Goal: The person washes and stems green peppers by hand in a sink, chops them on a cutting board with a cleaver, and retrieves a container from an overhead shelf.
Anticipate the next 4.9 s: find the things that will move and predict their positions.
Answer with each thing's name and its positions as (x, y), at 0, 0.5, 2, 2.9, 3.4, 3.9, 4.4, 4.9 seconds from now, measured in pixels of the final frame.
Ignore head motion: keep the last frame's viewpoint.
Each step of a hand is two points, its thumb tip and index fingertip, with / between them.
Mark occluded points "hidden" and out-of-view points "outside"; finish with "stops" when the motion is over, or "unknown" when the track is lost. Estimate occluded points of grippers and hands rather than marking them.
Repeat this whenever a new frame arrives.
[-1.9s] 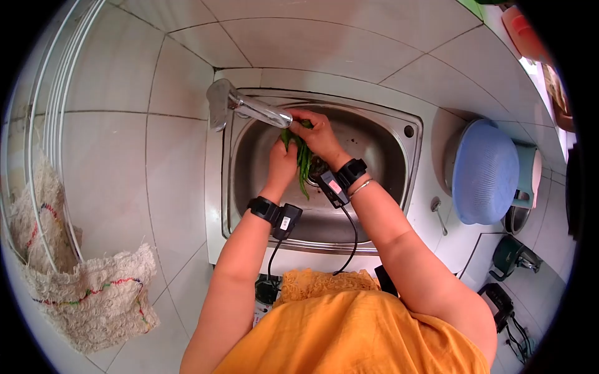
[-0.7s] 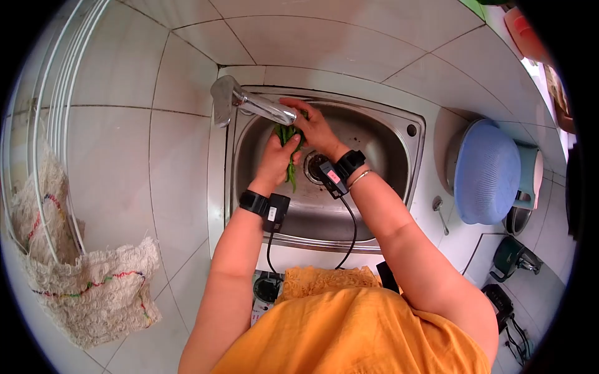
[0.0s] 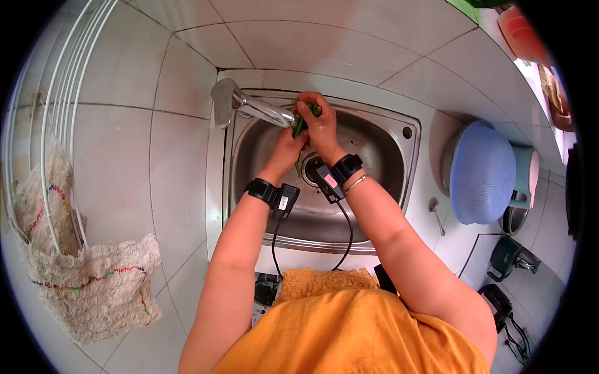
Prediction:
bunch of green peppers: (299, 129) (277, 137) (308, 176) (319, 152) (388, 303) outside outside outside
left hand: (308, 130)/(310, 130) (281, 140)/(282, 139) (328, 173)/(322, 175) (322, 162)/(321, 152) (392, 304)/(387, 303) outside outside outside
right hand: (298, 106)/(297, 98) (308, 102)/(301, 87) (356, 184)/(361, 166) (387, 237)/(396, 215) (386, 358)/(390, 353) outside outside outside

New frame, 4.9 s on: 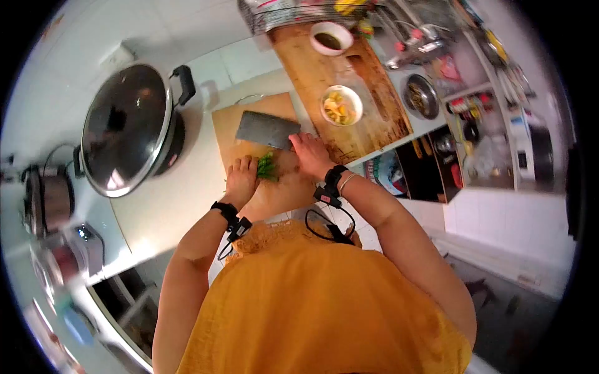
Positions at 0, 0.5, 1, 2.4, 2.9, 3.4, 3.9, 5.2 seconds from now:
bunch of green peppers: (260, 167) (263, 155) (262, 152) (256, 158) (255, 157) (256, 155) stops
cleaver with wooden handle: (272, 131) (283, 120) (269, 140) (257, 144) (259, 144) (246, 140) (268, 143) (264, 143)
left hand: (259, 178)/(255, 158) (270, 166)/(254, 152) (271, 161)/(249, 145) (264, 157)/(257, 150) stops
right hand: (302, 154)/(295, 139) (301, 141)/(303, 134) (292, 154)/(301, 155) (294, 161)/(285, 149) (298, 160)/(291, 151) (279, 157)/(270, 146) (302, 160)/(291, 147) (292, 161)/(284, 146)

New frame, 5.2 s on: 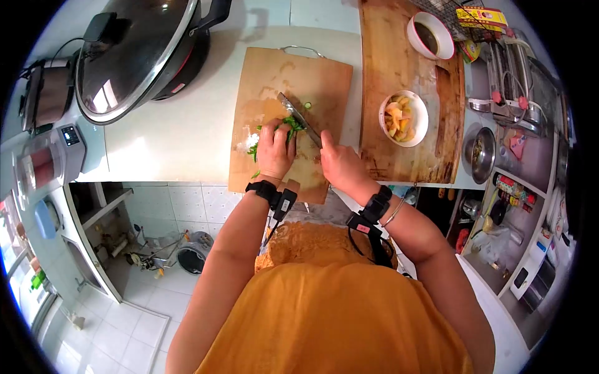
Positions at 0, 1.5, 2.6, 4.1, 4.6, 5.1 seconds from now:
bunch of green peppers: (290, 126) (290, 121) (295, 120) stops
cleaver with wooden handle: (301, 121) (285, 113) (284, 116) (278, 107) (302, 134) (284, 121)
right hand: (325, 156)/(324, 135) (314, 152)/(311, 131) (314, 161)/(311, 139) (303, 147)/(302, 126) (327, 172)/(327, 151) (313, 162)/(309, 139)

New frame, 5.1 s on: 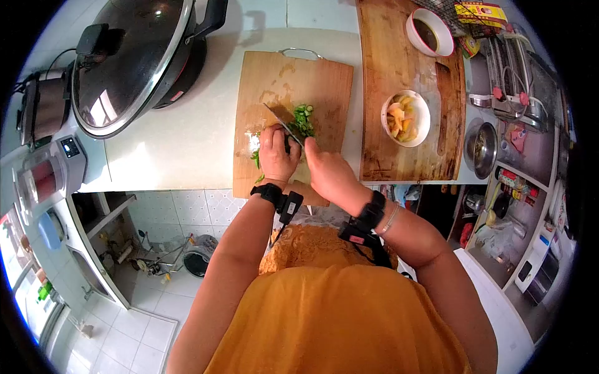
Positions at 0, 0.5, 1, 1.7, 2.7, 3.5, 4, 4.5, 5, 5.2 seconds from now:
bunch of green peppers: (298, 123) (291, 130) (290, 136) (294, 127) stops
cleaver with wooden handle: (285, 126) (309, 132) (311, 129) (287, 135) (295, 140) (270, 112) (296, 139) (278, 126) (297, 134) (295, 133)
right hand: (316, 167)/(311, 144) (324, 164)/(329, 143) (331, 166)/(334, 146) (325, 177)/(317, 156) (334, 181)/(327, 157) (303, 151)/(299, 130) (334, 182)/(326, 155) (312, 167)/(305, 143) (324, 168)/(320, 144) (324, 170)/(320, 145)

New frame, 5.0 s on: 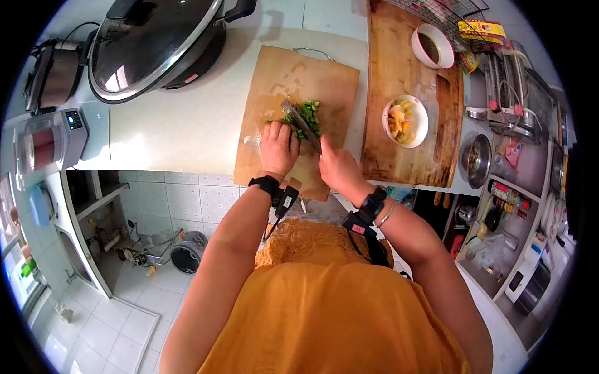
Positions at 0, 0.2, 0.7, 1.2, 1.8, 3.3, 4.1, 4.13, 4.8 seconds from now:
cleaver with wooden handle: (303, 126) (301, 124) (292, 126) (286, 114) (316, 123) (291, 122) (284, 124) (283, 123) (299, 122)
right hand: (326, 161)/(324, 137) (326, 161)/(324, 137) (325, 168)/(318, 143) (312, 153)/(309, 131) (332, 156)/(336, 135) (317, 159)/(313, 136) (317, 164)/(311, 142) (316, 162)/(309, 140) (320, 156)/(320, 136)

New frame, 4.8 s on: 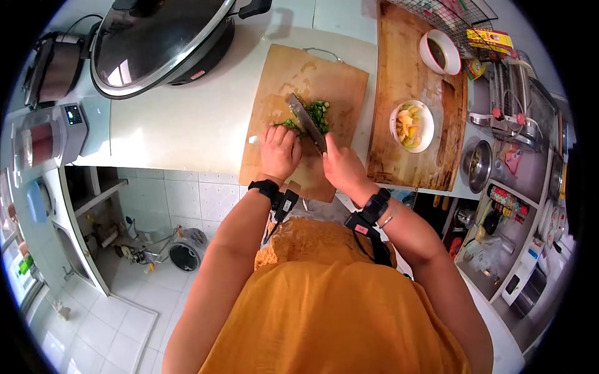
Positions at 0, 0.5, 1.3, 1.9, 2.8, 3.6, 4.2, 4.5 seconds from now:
bunch of green peppers: (308, 119) (309, 121) (308, 119) (307, 122) (309, 122) (300, 130) stops
cleaver with wooden handle: (308, 123) (305, 134) (287, 115) (304, 136) (300, 130) (319, 131) (311, 134) (316, 132)
right hand: (328, 159)/(329, 138) (341, 177)/(336, 153) (314, 155)/(311, 131) (331, 173)/(330, 155) (321, 161)/(322, 141) (337, 167)/(342, 150) (333, 171)/(335, 152) (339, 171)/(340, 150)

